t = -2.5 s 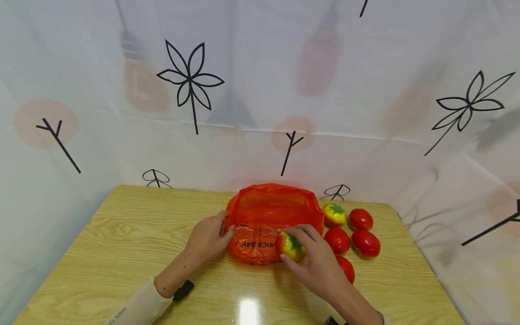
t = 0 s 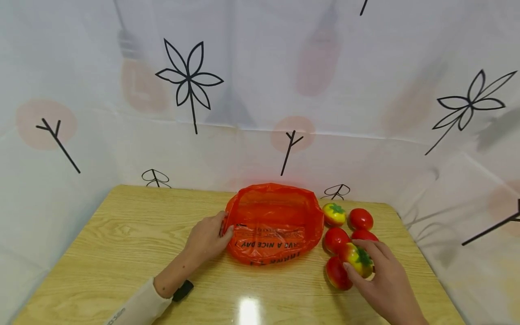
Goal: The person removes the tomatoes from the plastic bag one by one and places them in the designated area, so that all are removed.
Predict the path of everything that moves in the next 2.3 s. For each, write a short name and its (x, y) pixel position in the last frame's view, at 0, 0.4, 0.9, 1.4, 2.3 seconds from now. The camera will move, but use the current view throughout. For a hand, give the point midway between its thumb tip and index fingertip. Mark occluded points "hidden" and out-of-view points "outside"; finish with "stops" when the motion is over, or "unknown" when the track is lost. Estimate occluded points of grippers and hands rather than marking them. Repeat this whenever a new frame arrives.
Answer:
red and yellow tomato with green top: (356, 260) (367, 262) (372, 264) (371, 267) (369, 271)
right hand: (354, 256) (367, 258) (375, 261) (374, 266) (372, 271)

